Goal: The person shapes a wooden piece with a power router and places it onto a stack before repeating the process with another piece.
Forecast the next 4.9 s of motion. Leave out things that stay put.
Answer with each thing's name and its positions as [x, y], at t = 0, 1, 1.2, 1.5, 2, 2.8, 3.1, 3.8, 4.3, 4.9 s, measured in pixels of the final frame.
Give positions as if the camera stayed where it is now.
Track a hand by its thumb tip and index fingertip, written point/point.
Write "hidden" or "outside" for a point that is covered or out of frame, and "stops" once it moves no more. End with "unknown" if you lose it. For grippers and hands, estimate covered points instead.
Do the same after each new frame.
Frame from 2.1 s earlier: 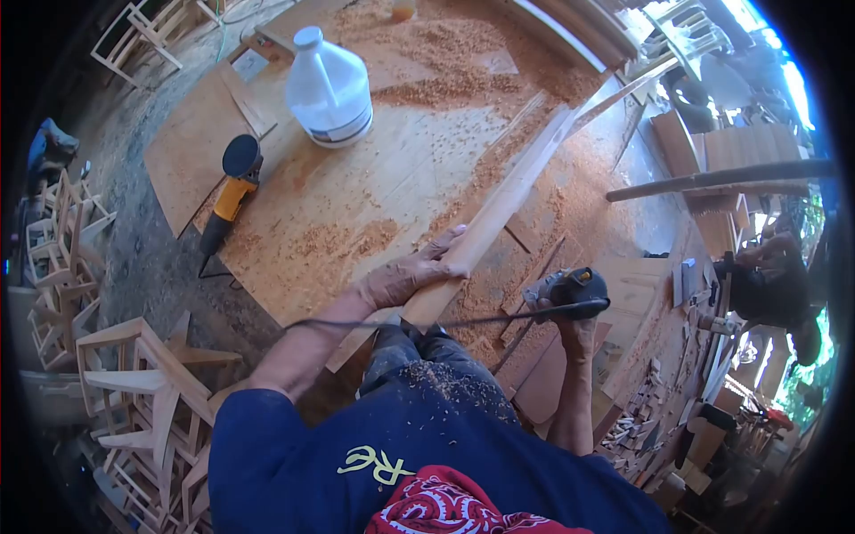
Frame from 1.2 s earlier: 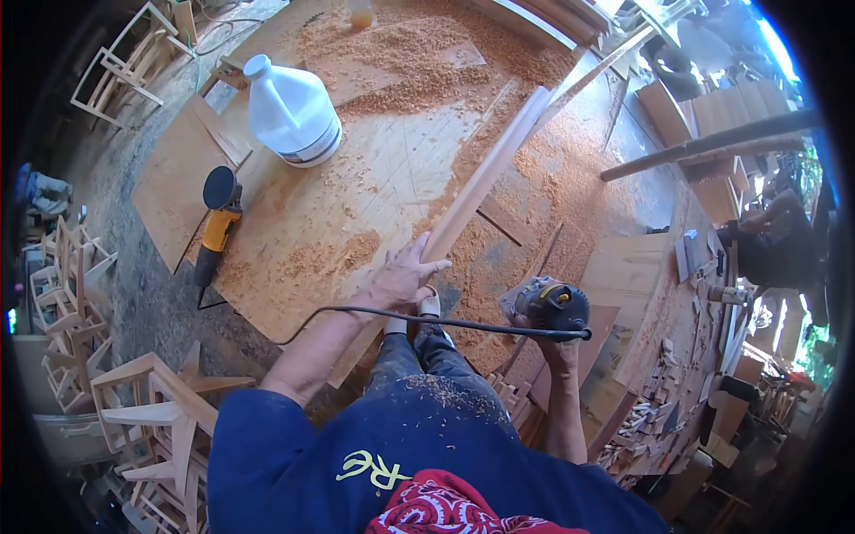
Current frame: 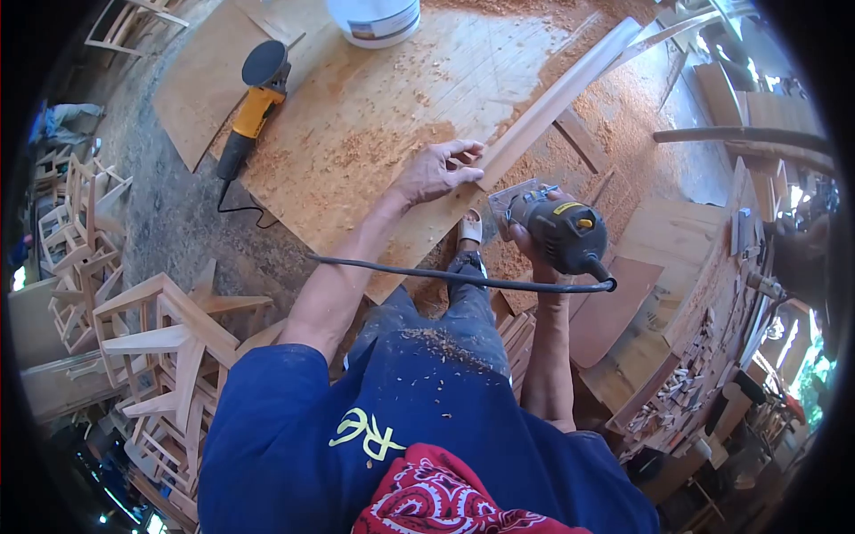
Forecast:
corded handheld trim router: [556, 227] [521, 198] [524, 192] [527, 189] [510, 201] [530, 179] [540, 169] [566, 140] [577, 117] [595, 100]
left hand: [481, 175]/[480, 152] [478, 177]/[476, 162] [478, 172]/[475, 165] [479, 173]/[474, 167] [471, 183]/[475, 166] [481, 169]/[477, 163] [492, 162]/[480, 153] [513, 133]/[504, 130] [532, 115]/[527, 112] [553, 91]/[549, 92]
right hand: [513, 230]/[554, 196] [478, 201]/[518, 169] [481, 196]/[520, 162] [483, 196]/[522, 161] [470, 208]/[511, 174] [495, 183]/[518, 165] [503, 171]/[527, 155] [541, 140]/[559, 126] [558, 121]/[581, 107] [576, 100]/[592, 89]

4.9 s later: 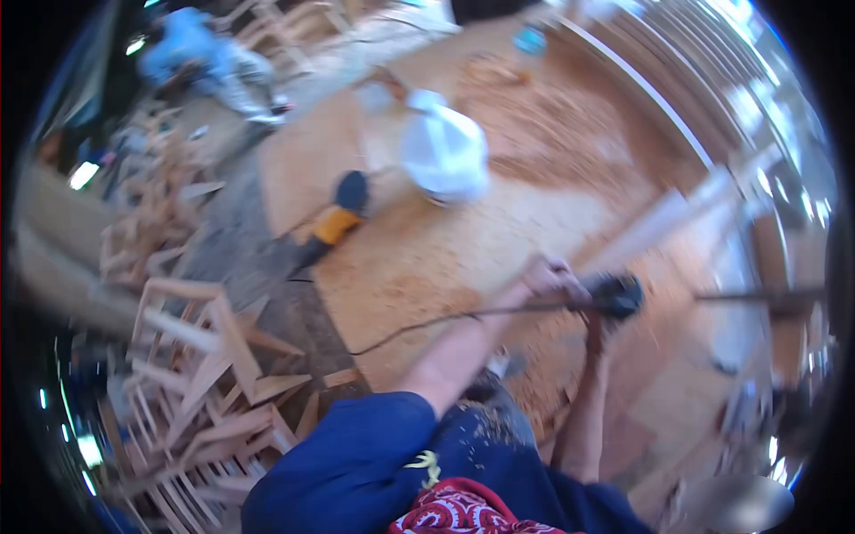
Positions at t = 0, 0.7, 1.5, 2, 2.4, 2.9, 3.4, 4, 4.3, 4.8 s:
corded handheld trim router: [608, 295] [643, 269] [675, 238] [693, 221] [704, 207] [712, 199] [711, 192] [625, 146] [562, 190] [539, 217]
left hand: [575, 281]/[573, 280] [601, 262]/[597, 260] [637, 233]/[632, 231] [659, 215]/[653, 215] [669, 205]/[663, 202] [678, 196]/[672, 194] [710, 155]/[713, 143] [626, 136]/[620, 122] [560, 290]/[547, 265] [546, 320]/[548, 289]
right hand: [590, 293]/[609, 284] [616, 265]/[635, 256] [655, 232]/[668, 225] [675, 213]/[686, 209] [689, 197]/[698, 196] [696, 191]/[707, 188] [698, 188]/[704, 179] [622, 162]/[621, 129] [570, 207]/[555, 173] [544, 232]/[527, 208]

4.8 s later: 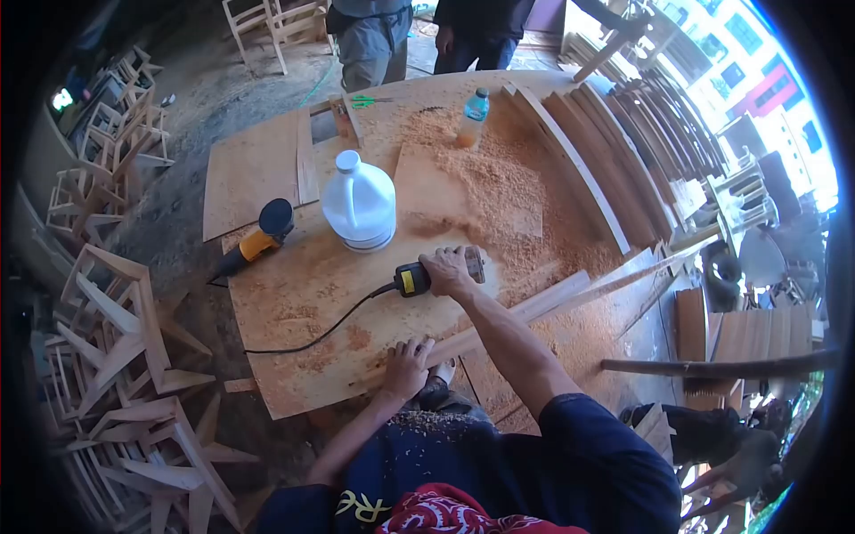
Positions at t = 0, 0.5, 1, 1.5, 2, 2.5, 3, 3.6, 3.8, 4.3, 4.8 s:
long curved wooden piece with rounded edges: [484, 330] [485, 335] [497, 326] [547, 240] [587, 221] [608, 221] [592, 209] [593, 204] [590, 205] [596, 193] [602, 175]
left hand: [426, 368]/[431, 341] [432, 382]/[435, 355] [481, 412]/[483, 382] [606, 331]/[593, 311] [646, 288]/[634, 275] [666, 282]/[655, 264] [672, 239]/[653, 227] [666, 224]/[650, 217] [660, 225]/[647, 220] [657, 214]/[641, 205] [658, 200]/[633, 187]
right hand: [438, 289]/[427, 265] [433, 282]/[427, 259] [548, 364]/[554, 353] [607, 389]/[607, 374] [627, 341]/[633, 319] [654, 311]/[654, 304] [665, 287]/[665, 272] [665, 280]/[665, 262] [663, 278]/[662, 260] [669, 268]/[666, 258] [666, 252]/[666, 247]

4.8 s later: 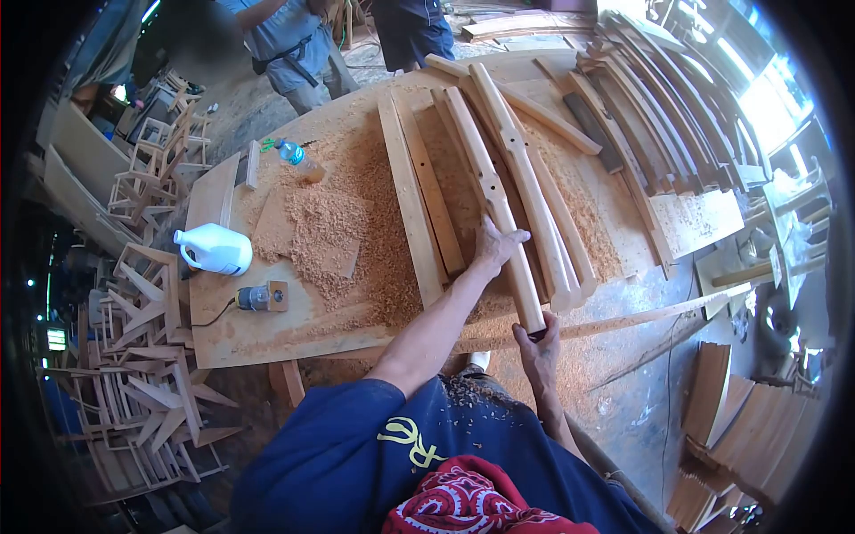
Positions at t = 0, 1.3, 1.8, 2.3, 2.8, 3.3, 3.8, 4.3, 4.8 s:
long curved wooden piece with rounded edges: [493, 191] [503, 177] stops
long square-edged wooden piece with dark holes: [407, 198] [407, 198] [407, 198] [407, 198] [407, 198] [397, 206] [367, 267] [328, 303] [282, 373]
left hand: [530, 234]/[499, 211] [522, 218]/[495, 192] [520, 217]/[498, 192] [525, 219]/[494, 195] [452, 333]/[460, 325] [366, 342]/[377, 330] [354, 322]/[365, 292] [327, 361]/[322, 319] [271, 414]/[269, 376]
right hand: [517, 327]/[537, 315] [582, 259]/[599, 246] [554, 272]/[575, 252] [554, 271]/[573, 256] [461, 305]/[478, 281] [410, 293]/[414, 284] [345, 353]/[360, 342] [343, 344]/[352, 338] [327, 328]/[333, 321]

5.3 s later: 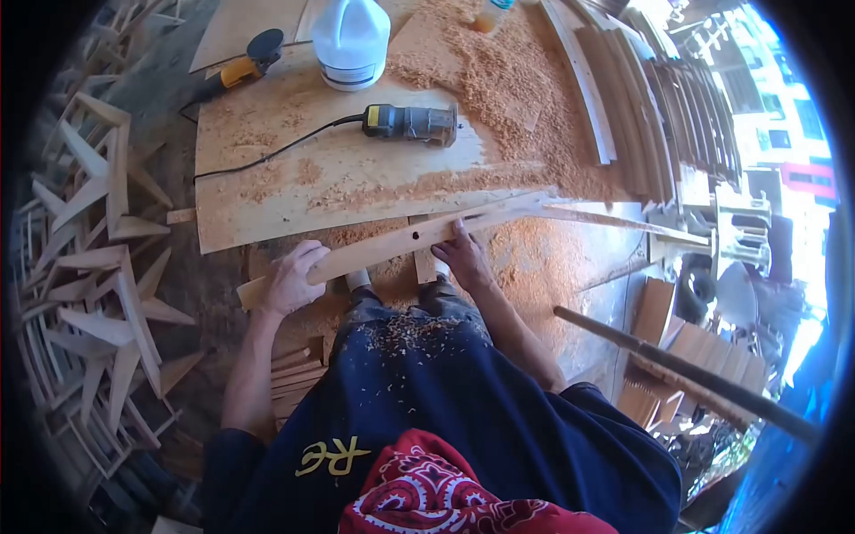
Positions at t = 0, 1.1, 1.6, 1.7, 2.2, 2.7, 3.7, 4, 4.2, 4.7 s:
corded handheld trim router: [410, 123] [410, 123] [410, 123] [413, 126] [406, 128] [333, 199] [317, 268] [310, 260] [311, 256] [320, 250]
long square-edged wooden piece with dark holes: [394, 244] [431, 200] [320, 203] stops
left hand: [323, 280]/[330, 250] [380, 218]/[387, 189] [319, 218]/[320, 175] [284, 221]/[281, 181] [263, 226]/[261, 200] [273, 167]/[295, 157] [292, 220]/[311, 200] [298, 222]/[309, 211] [299, 219]/[309, 212] [305, 212]/[309, 210]
right hand: [449, 236]/[450, 223] [500, 191]/[488, 211] [400, 125]/[410, 102] [400, 128]/[404, 105] [392, 138]/[388, 106] [292, 211]/[317, 168] [277, 237]/[309, 239] [270, 229]/[304, 233] [269, 225]/[303, 230] [277, 218]/[313, 223]

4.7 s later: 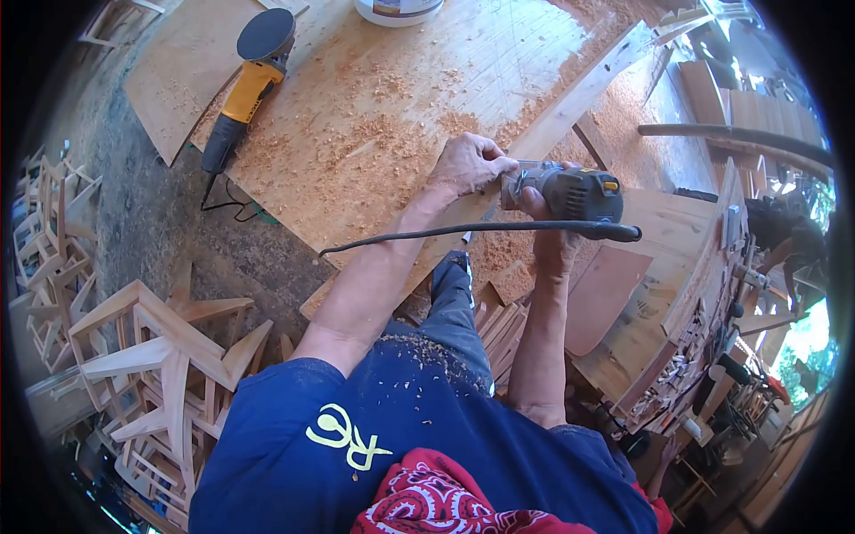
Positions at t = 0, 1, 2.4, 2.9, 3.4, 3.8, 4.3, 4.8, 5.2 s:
corded handheld trim router: [566, 194] [566, 217] [570, 186] [584, 173] [592, 158] [601, 145] [616, 127] [628, 117] [635, 106]
left hand: [515, 167]/[505, 164] [513, 190]/[497, 168] [515, 163]/[501, 159] [526, 153]/[509, 147] [538, 141]/[522, 138] [547, 126]/[535, 125] [563, 108]/[551, 108] [575, 94]/[564, 94] [583, 86]/[572, 86]
right hand: [528, 191]/[566, 169] [526, 218]/[569, 192] [532, 184]/[564, 167] [547, 168]/[570, 163] [561, 152]/[588, 142] [571, 140]/[603, 124] [588, 114]/[619, 101] [606, 104]/[628, 92] [613, 93]/[634, 82]

